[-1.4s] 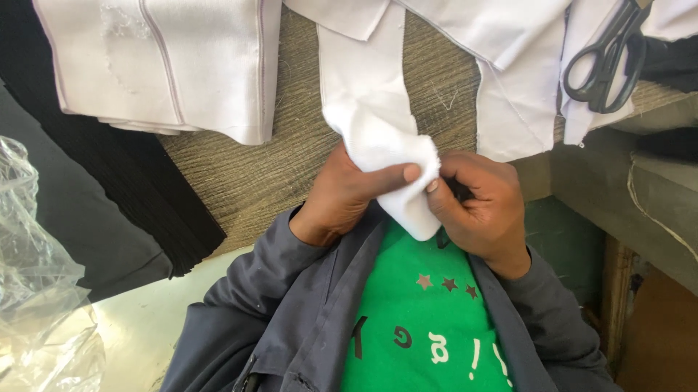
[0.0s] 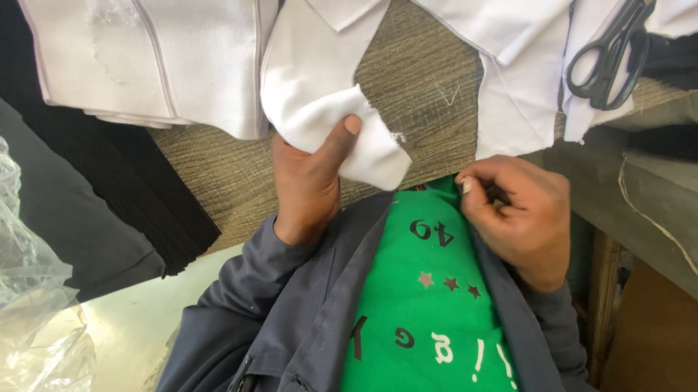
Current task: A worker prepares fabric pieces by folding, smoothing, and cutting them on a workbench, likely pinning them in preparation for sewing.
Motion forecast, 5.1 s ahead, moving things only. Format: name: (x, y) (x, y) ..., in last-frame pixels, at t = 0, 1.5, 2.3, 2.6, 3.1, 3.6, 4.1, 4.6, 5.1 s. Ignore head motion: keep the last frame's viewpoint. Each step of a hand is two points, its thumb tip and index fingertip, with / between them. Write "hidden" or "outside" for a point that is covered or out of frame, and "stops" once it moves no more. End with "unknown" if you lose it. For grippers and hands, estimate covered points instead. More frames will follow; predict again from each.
long white fabric strip: (316, 93) (331, 100) (358, 117) (358, 122) (360, 123) (359, 126) (355, 126) (348, 123) (349, 131)
left hand: (357, 115)/(345, 98) (372, 125)/(360, 111) (414, 181)/(410, 164) (412, 181)/(410, 155) (416, 181)/(407, 164) (411, 176)/(409, 159) (406, 183)/(406, 167) (402, 176)/(399, 161) (405, 179)/(398, 163)
right hand: (467, 171)/(460, 177) (489, 170)/(494, 202) (441, 203)/(457, 216) (491, 204)/(502, 225) (442, 202)/(444, 209) (448, 201)/(445, 217) (447, 212)/(434, 221) (437, 212)/(434, 208) (442, 213)/(438, 204)

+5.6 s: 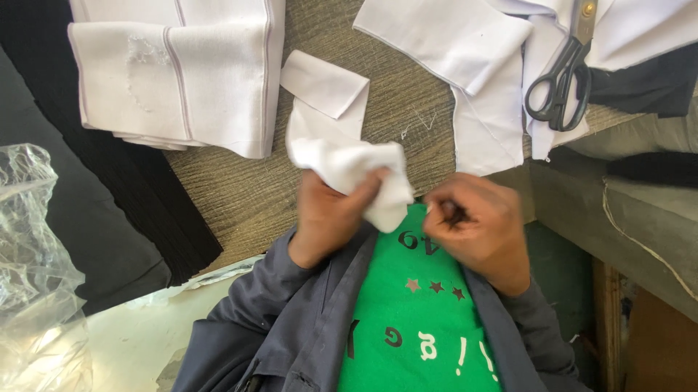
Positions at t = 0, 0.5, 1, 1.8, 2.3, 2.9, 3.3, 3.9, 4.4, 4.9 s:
long white fabric strip: (340, 147) (350, 150) (383, 149) (388, 127) (407, 134) (396, 133) (414, 141) (638, 269) (691, 353) outside
left hand: (378, 172)/(371, 157) (385, 199)/(382, 187) (358, 184)/(346, 181) (368, 81)/(352, 17) (399, 110)/(412, 70) (393, 106)/(396, 79) (414, 147)/(408, 137) (638, 302)/(600, 226) outside outside
right hand: (435, 193)/(429, 203) (519, 182)/(515, 183) (477, 193)/(470, 203) (562, 220)/(561, 202) (461, 146)/(454, 126) (482, 117)/(492, 144) (596, 197)/(626, 171) (581, 296)/outside outside/(683, 329) outside

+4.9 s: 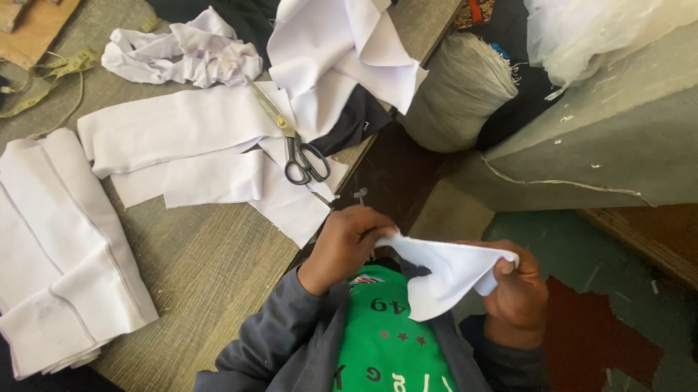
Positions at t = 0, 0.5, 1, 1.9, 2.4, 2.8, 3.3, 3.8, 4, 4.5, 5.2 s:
long white fabric strip: (449, 272) (499, 279) (466, 307) outside (490, 390) outside outside (508, 362) (549, 383) outside outside
left hand: (386, 233)/(393, 229) (451, 260)/(452, 259) (392, 289)/(414, 259) (380, 368)/(399, 345) (399, 273)/(404, 271) (451, 359)/(451, 355) (432, 294)/(430, 301) (334, 305)/(331, 305) (299, 273)/(297, 271) (427, 328)/(447, 313) (364, 275)/(387, 263)
right hand: (502, 266)/(476, 254) (564, 268)/(542, 266) (520, 302)/(496, 285) outside/(483, 383) outside/(522, 380) outside/(525, 376) outside/(541, 372) outside/(592, 362) outside/(605, 385) outside outside

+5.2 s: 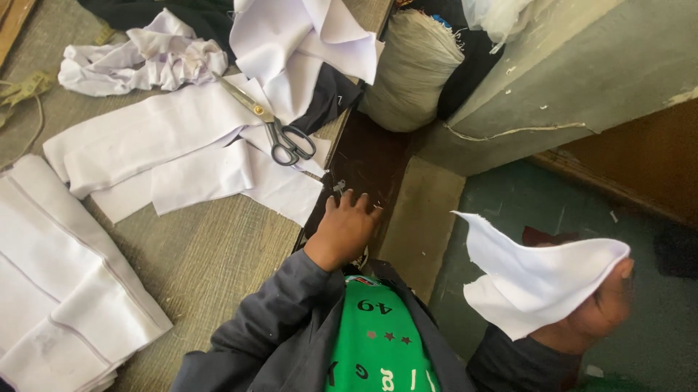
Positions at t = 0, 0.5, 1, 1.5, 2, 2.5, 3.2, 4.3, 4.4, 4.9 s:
long white fabric strip: (537, 278) (526, 285) (516, 281) (505, 277) (465, 266) (382, 224) (287, 223) (171, 127) stops
short white fabric piece: (202, 176) (202, 176) (202, 176) (202, 176) (202, 176) (202, 176) (202, 176) (197, 175) (213, 187) (192, 188)
black-handled tailor's scissors: (275, 127) (275, 127) (275, 127) (275, 127) (275, 127) (275, 127) (275, 127) (273, 134) (276, 135) (285, 83)
left hand: (371, 224)/(388, 210) (448, 258)/(453, 252) (381, 217)/(388, 192) (410, 235)/(415, 234) (424, 254)/(431, 228) (387, 202)/(394, 197) (113, 236)/(118, 230) (235, 150)/(219, 137) (215, 159)/(211, 153) (165, 161)/(151, 161)
right hand: (625, 264)/(568, 257) (611, 273)/(545, 266) (606, 273)/(541, 261) (597, 268)/(547, 265) (561, 239)/(535, 234) (425, 237)/(392, 216) (368, 217)/(367, 209) (267, 128)/(275, 112) (270, 130)/(277, 112) (294, 83)/(294, 71)

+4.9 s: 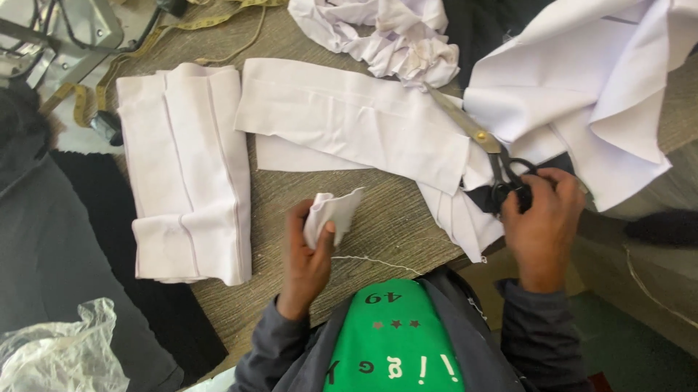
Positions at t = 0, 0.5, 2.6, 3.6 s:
short white fabric piece: (333, 216) (329, 200) (75, 168) (300, 241)
long white thread: (376, 261) (361, 281) (347, 294) outside
left hand: (328, 225)/(317, 204) (310, 219)/(308, 197) outside (250, 234)/(273, 223)
right hand: (511, 198)/(524, 184) (391, 297)/(383, 297) (466, 368)/(476, 384) (311, 357)/(301, 367)

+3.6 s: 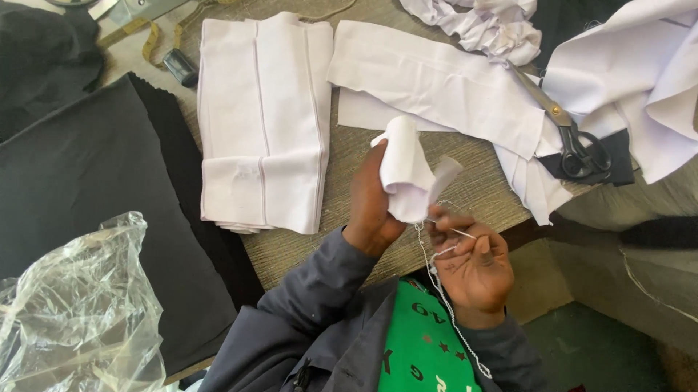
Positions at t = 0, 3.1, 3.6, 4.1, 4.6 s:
short white fabric piece: (409, 172) (254, 147) stops
black-handled tailor's scissors: (567, 131) hidden hidden hidden (383, 191)
long white thread: (442, 289) (421, 177) (377, 187) (342, 193) (321, 204)
left hand: (382, 148)/(395, 146) (285, 141)/(281, 162) (286, 173)/(287, 175) (275, 179)/(275, 181) (275, 188)/(277, 191)

